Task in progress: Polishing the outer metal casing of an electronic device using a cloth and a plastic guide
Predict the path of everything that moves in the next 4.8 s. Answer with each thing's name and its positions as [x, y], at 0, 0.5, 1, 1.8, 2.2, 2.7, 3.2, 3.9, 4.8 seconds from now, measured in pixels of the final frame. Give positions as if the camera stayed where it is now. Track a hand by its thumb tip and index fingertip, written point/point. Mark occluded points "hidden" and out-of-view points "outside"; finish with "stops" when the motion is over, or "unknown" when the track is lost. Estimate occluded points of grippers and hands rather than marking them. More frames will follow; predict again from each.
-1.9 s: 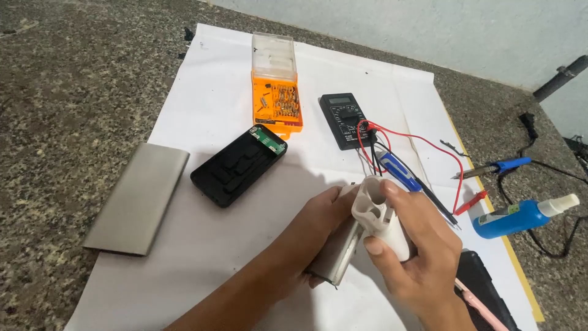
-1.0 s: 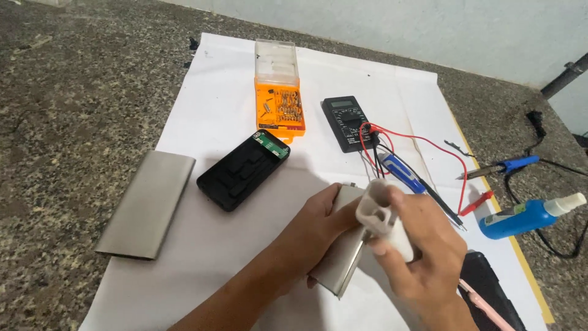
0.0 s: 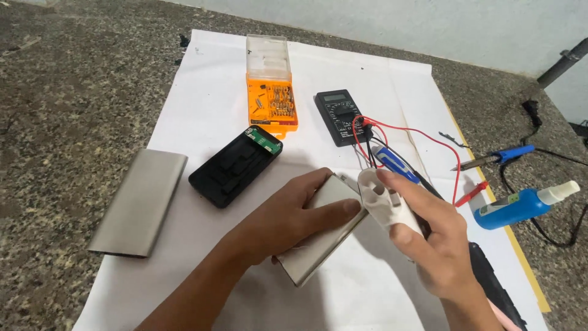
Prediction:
silver flat battery cell: [321, 230] [323, 235] [327, 240] [326, 241] [327, 246] [328, 245] stops
white cleaning brush with dark cloth pad: [390, 210] [389, 210] [400, 204] [433, 197] [383, 216] [399, 217] [395, 201] [390, 205] [393, 208]
left hand: [358, 204]/[360, 199] [363, 212]/[359, 207] [368, 227]/[371, 204] [362, 236]/[339, 223] [364, 235]/[370, 210] [363, 230]/[365, 213] [364, 245]/[353, 217] [367, 248]/[353, 218] [364, 249]/[355, 225]
right hand: [395, 229]/[387, 177] [395, 218]/[380, 172] [412, 216]/[397, 162] [462, 186]/[434, 139] [392, 225]/[373, 177] [422, 234]/[391, 173] [370, 205]/[374, 188] [367, 206]/[363, 170] [369, 213]/[366, 172]

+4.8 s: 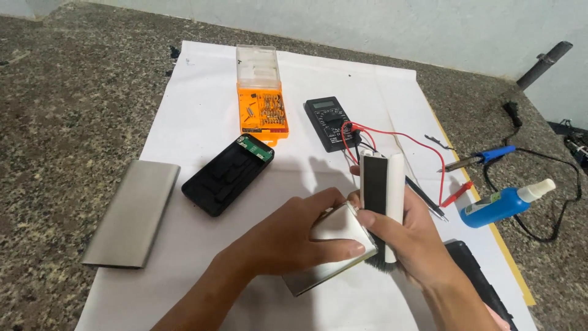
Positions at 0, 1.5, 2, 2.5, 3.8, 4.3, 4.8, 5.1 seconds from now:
silver flat battery cell: [325, 247] [323, 245] [323, 243] [325, 241] [325, 228] [322, 218] [318, 213] [332, 228]
white cleaning brush with dark cloth pad: [382, 209] [381, 209] [385, 209] [386, 211] [378, 202] [359, 217] [404, 202] [383, 200]
left hand: [356, 249]/[346, 226] [354, 241]/[344, 222] [355, 239]/[342, 223] [355, 236]/[352, 213] [349, 198]/[339, 190] [341, 184]/[310, 192] [328, 167]/[308, 164] [350, 183]/[344, 196]
right hand: [360, 214]/[356, 175] [362, 214]/[355, 177] [371, 205]/[358, 177] [368, 216]/[356, 176] [378, 206]/[375, 164] [350, 222]/[352, 188] [410, 201]/[411, 158] [377, 214]/[393, 162]

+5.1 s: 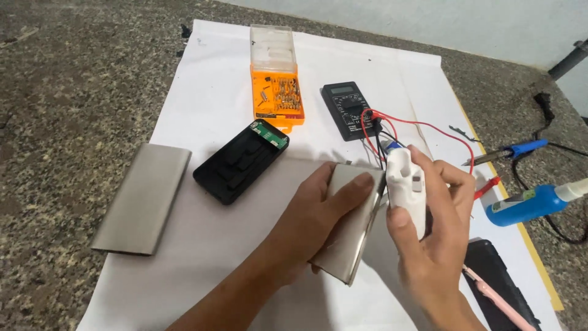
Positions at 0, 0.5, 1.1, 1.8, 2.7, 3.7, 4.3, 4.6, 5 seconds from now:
silver flat battery cell: [347, 222] [316, 193] [355, 227] [344, 220] [326, 201] [341, 225] [311, 202] [305, 190] [282, 169]
white cleaning brush with dark cloth pad: [406, 195] [350, 242] [421, 190] [389, 212] [395, 206] [379, 211] [350, 222] [345, 222] [334, 220]
left hand: [369, 175]/[362, 188] [323, 147]/[328, 165] [370, 191]/[350, 199] [358, 184]/[339, 183] [336, 159]/[324, 161] [356, 190]/[336, 191] [319, 161]/[303, 166] [310, 150]/[297, 158] [275, 129]/[270, 140]
right hand: [400, 210]/[417, 154] [340, 261]/[347, 200] [457, 165]/[408, 144] [412, 188]/[356, 180] [396, 183]/[360, 180] [382, 201]/[387, 163] [346, 215]/[351, 178] [339, 218]/[343, 180] [333, 222]/[331, 188]

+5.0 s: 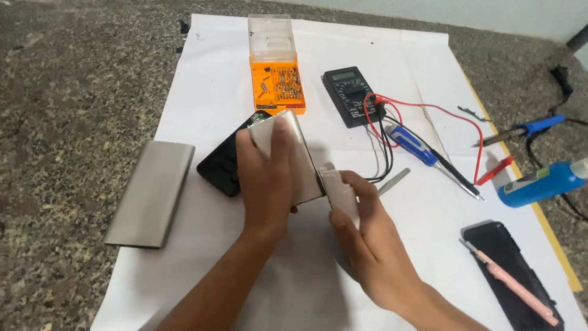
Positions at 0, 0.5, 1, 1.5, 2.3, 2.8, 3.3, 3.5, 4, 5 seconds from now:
silver flat battery cell: [287, 161] [346, 209] [326, 198] [297, 176] [324, 198] [309, 187] [341, 206] [352, 215] [330, 203] [351, 197]
white cleaning brush with dark cloth pad: [342, 210] [388, 194] [361, 197] [341, 202] [350, 188] [338, 221] [395, 197] [396, 203] [374, 219] [333, 238]
left hand: [277, 120]/[274, 132] [359, 174]/[340, 180] [335, 157]/[322, 169] [296, 135]/[289, 149] [327, 153]/[326, 171] [313, 146]/[315, 156] [353, 166]/[344, 171] [369, 182]/[347, 186] [345, 166]/[325, 169] [294, 141]/[365, 142]
right hand: [340, 212]/[338, 178] [384, 193]/[399, 154] [354, 206]/[365, 171] [336, 222]/[340, 184] [355, 202]/[350, 175] [338, 243]/[323, 210] [417, 168]/[405, 152] [412, 176]/[400, 160] [379, 199]/[377, 180] [329, 258]/[331, 216]

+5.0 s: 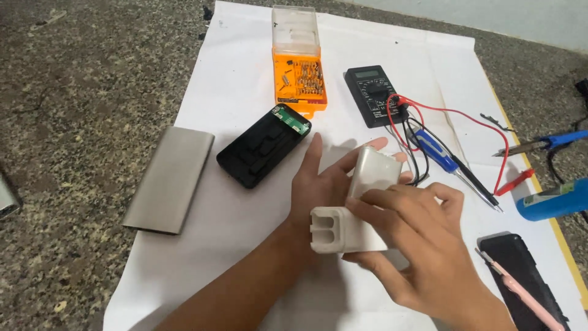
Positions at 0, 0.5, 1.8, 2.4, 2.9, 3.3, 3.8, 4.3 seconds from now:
white cleaning brush with dark cloth pad: [354, 230] [361, 214] [449, 140] [416, 166] [412, 169] [418, 172] [409, 186] [425, 175]
left hand: [317, 132]/[390, 138] [327, 139]/[404, 156] [321, 134]/[387, 147] [323, 132]/[385, 147] [326, 134]/[387, 151] [332, 133]/[393, 154] [334, 132]/[396, 158] [331, 133]/[393, 154]
right hand: [349, 250]/[353, 209] [361, 230]/[366, 192] [441, 147]/[452, 120] [391, 196]/[413, 151] [381, 194]/[411, 153] [383, 195]/[410, 156] [377, 199]/[411, 160] [391, 202]/[422, 158]

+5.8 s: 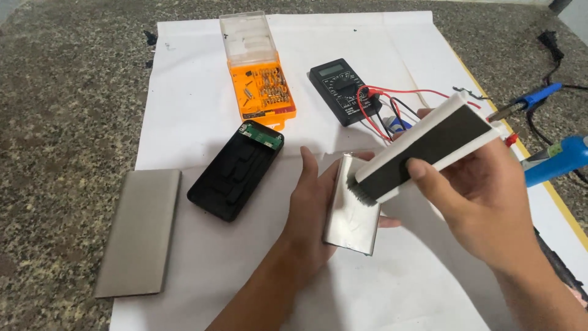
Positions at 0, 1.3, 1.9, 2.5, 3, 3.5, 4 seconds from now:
white cleaning brush with dark cloth pad: [422, 150] [423, 152] [397, 186] [421, 160] [390, 201] [383, 210] [405, 177]
left hand: [309, 144]/[377, 157] [313, 146]/[378, 154] [318, 145]/[382, 170] [321, 147]/[388, 168] [318, 145]/[391, 160] [318, 147]/[383, 170] [316, 151]/[383, 167]
right hand: [414, 163]/[422, 132] [408, 177]/[430, 134] [382, 206]/[384, 164] [404, 184]/[422, 145] [380, 228]/[391, 171] [370, 232]/[378, 177] [393, 195]/[402, 163]

